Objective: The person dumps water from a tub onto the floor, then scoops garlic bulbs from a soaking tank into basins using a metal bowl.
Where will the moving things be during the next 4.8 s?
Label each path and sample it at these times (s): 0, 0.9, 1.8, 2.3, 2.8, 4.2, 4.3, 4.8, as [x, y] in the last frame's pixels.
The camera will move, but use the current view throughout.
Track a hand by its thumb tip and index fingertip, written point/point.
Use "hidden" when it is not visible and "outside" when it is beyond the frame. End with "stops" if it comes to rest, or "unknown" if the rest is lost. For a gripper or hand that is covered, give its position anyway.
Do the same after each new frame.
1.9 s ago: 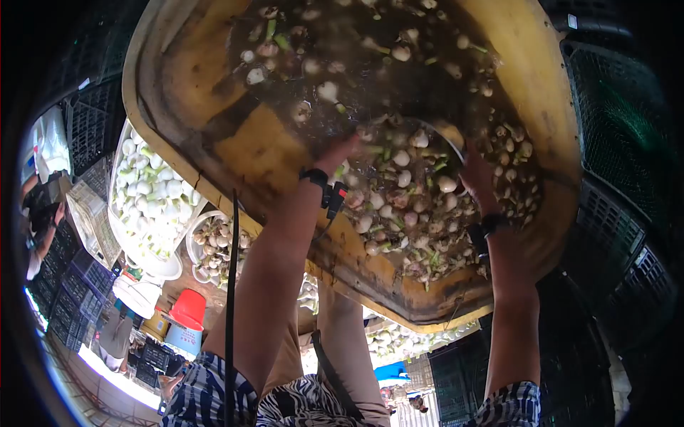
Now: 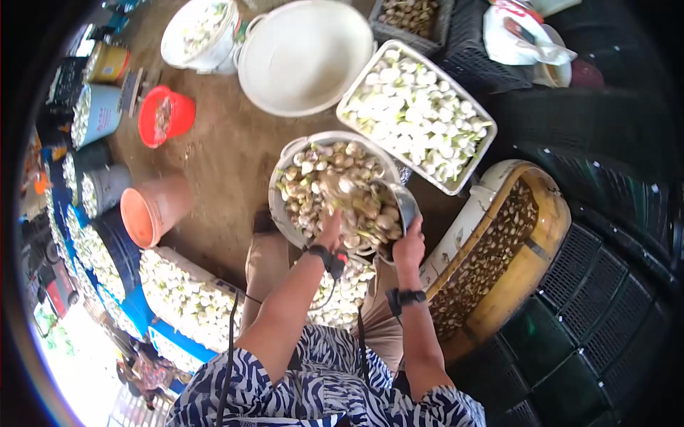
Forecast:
metal bowl: [402, 213] [497, 273] [455, 286] [463, 284] [489, 307] [394, 209] [406, 214] [433, 224]
scoop of garlic bulbs: hidden hidden [459, 275] [463, 279] [491, 300] hidden hidden hidden
left hand: [342, 204]/[336, 209] [453, 248]/[455, 239] [477, 245]/[461, 239] [478, 259]/[465, 256] [507, 279]/[497, 276] [298, 227]/[295, 220] [300, 233]/[298, 231] [282, 261]/[284, 261]
right hand: [407, 237]/[423, 215] [495, 306]/[516, 300] [449, 303]/[457, 304] [459, 300]/[463, 297] [486, 330]/[491, 324] [413, 229]/[432, 208] [426, 230]/[442, 209] [441, 259]/[442, 255]

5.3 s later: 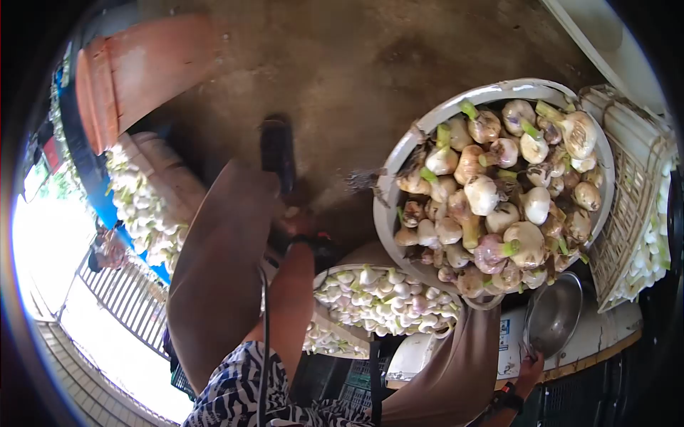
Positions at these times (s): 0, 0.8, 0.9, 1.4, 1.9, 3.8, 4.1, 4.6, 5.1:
metal bowl: [554, 315] [556, 360] [555, 389] [506, 354] [538, 324] [593, 360] [527, 379] [535, 321] [551, 346]
left hand: [322, 216]/[309, 207] [428, 211]/[420, 173] [493, 234]/[498, 191] [527, 196]/[505, 184] [512, 193]/[486, 172] [510, 307]/[504, 295] [555, 295]/[576, 270] [546, 279]/[571, 255] [547, 284]/[572, 259]
right hand: [534, 352]/[534, 350] [533, 397]/[532, 396] [528, 416]/[528, 414] [488, 360]/[491, 362] [526, 334]/[529, 335] [565, 425]/outside [510, 392]/[514, 393] [524, 336]/[524, 336] [534, 365]/[534, 364]

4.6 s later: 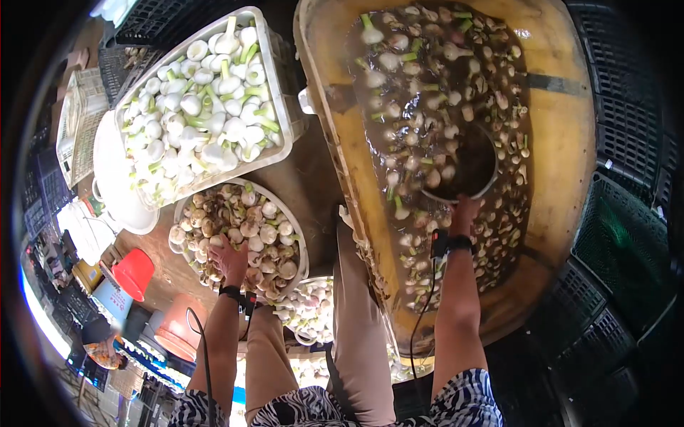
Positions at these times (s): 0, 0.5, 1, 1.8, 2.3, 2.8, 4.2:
metal bowl: [457, 162] [465, 161] [364, 276] [220, 248] [202, 176] [137, 80] [137, 80]
white plastic basin with handles: [239, 240] [239, 240] [239, 240] [239, 240] [239, 240] [259, 221] [213, 254]
left hand: [244, 243]/[221, 231] [244, 245]/[220, 233] [217, 260]/[222, 249] [218, 292]/[219, 285] [211, 300]/[210, 294] [207, 267]/[204, 262] [214, 307]/[214, 307]
right hand: [462, 191]/[470, 188] [466, 212]/[470, 208] [394, 338]/[408, 311] [217, 320]/[181, 303] [185, 265]/[191, 259] [290, 223]/[300, 201] [164, 239]/[164, 233]

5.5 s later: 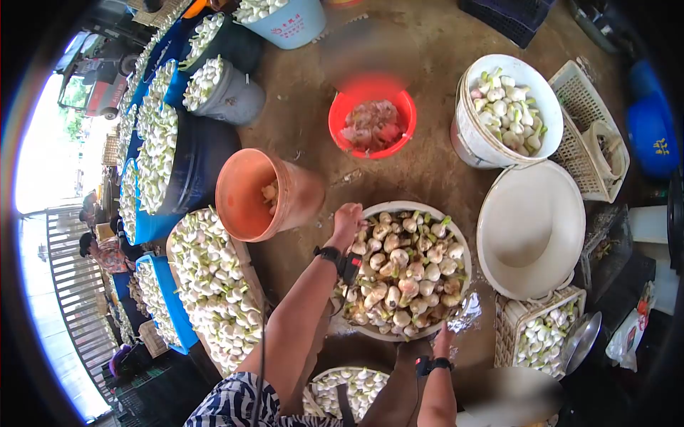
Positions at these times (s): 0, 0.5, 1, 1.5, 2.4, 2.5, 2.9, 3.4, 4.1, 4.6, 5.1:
white plastic basin with handles: [401, 271] [397, 279] [396, 279] [399, 254] [404, 204] stops
white plastic basin with handles: [530, 230] [530, 230] [530, 230] [530, 230] [528, 228] [528, 228] [537, 230] [530, 230] [541, 224] [487, 360] [453, 378]
small red bucket with scraps: [372, 120] [373, 106] [384, 84] stops
left hand: [358, 200]/[359, 201] [365, 125]/[368, 123] [379, 209]/[382, 204] [364, 198]/[364, 194] [411, 155]/[416, 150] [438, 178]/[443, 175] [501, 223]/[489, 214] [496, 205]/[487, 193] [559, 281]/[559, 278] [474, 390]/[474, 386] [423, 371]/[422, 369]
right hand: [445, 318]/[445, 322] [435, 329]/[439, 331] [433, 326]/[434, 326] [440, 294]/[441, 302] [492, 271]/[485, 274] [494, 271]/[487, 275] [512, 282]/[505, 280] [495, 273]/[486, 276] [482, 286]/[479, 281] [422, 397]/[417, 394] [437, 409]/[429, 408]

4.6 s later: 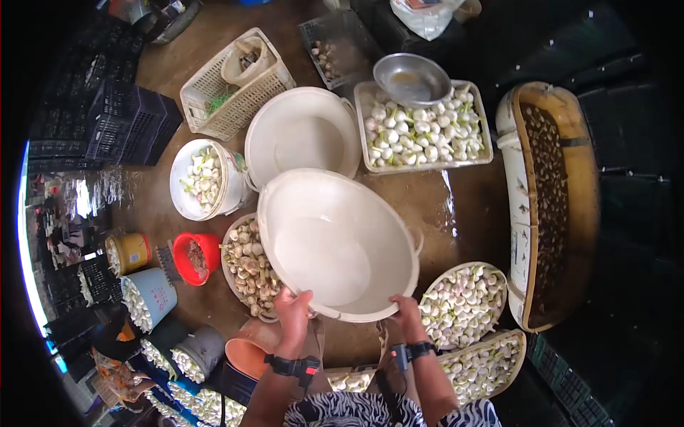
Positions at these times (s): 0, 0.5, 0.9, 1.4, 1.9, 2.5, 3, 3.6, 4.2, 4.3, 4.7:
metal bowl: [411, 79] [411, 79] [411, 79] [411, 79] [407, 78] [579, 171] [584, 156] [552, 195] [544, 215] [549, 211] [584, 196]
white plastic basin with handles: [337, 246] [401, 248] [400, 227] [412, 234] [398, 248] [394, 235] stops
scoop of garlic bulbs: hidden hidden hidden hidden hidden hidden hidden [513, 221] [516, 226] [520, 223] [561, 212]
left hand: [307, 288]/[305, 288] [366, 286]/[366, 285] [399, 283]/[399, 283] [435, 282]/[437, 282] [426, 305]/[422, 303] [495, 225]/[494, 223] [535, 136]/[530, 126] [527, 180]/[519, 181] [536, 191]/[528, 199] [533, 191]/[528, 198] [565, 178]/[558, 186]
right hand: [391, 292]/[390, 294] [445, 261]/[444, 268] [514, 229]/[511, 229] [546, 179]/[544, 178] [433, 90]/[428, 96] [579, 206]/[580, 199] [586, 175]/[591, 164] [557, 214]/[559, 201] [549, 234]/[553, 225] [555, 231]/[559, 223] [591, 224]/[595, 211]

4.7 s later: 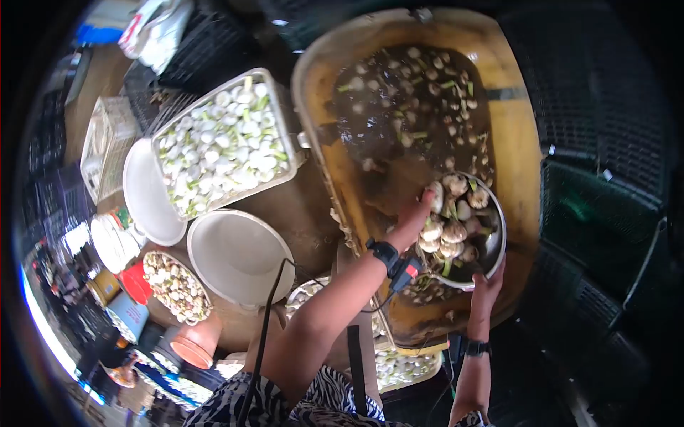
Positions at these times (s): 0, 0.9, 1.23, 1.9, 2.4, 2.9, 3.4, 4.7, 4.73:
metal bowl: [460, 231] [197, 283] [210, 270] [508, 261] [444, 268] [441, 240] [456, 258] [405, 195] [436, 175]
scoop of garlic bulbs: [451, 222] [233, 262] [248, 250] [248, 250] [248, 250] [248, 250] [248, 250] hidden hidden
scoop of garlic bulbs: hidden hidden hidden hidden [425, 256] [429, 238] [444, 247] hidden hidden
left hand: [429, 188]/[425, 195] [241, 285]/[243, 282] [237, 284]/[236, 281] [412, 188]/[411, 175] [420, 218]/[413, 214] [429, 214]/[422, 214] [427, 219]/[410, 203] [298, 232]/[298, 219] [322, 216]/[323, 203]
right hand: [476, 274]/[499, 247] [234, 284]/[215, 263] [269, 287]/[258, 261] [504, 281]/[516, 269] [453, 288]/[466, 276] [448, 264]/[462, 250] [463, 296]/[486, 272] [440, 227]/[471, 206] [466, 213]/[497, 195]

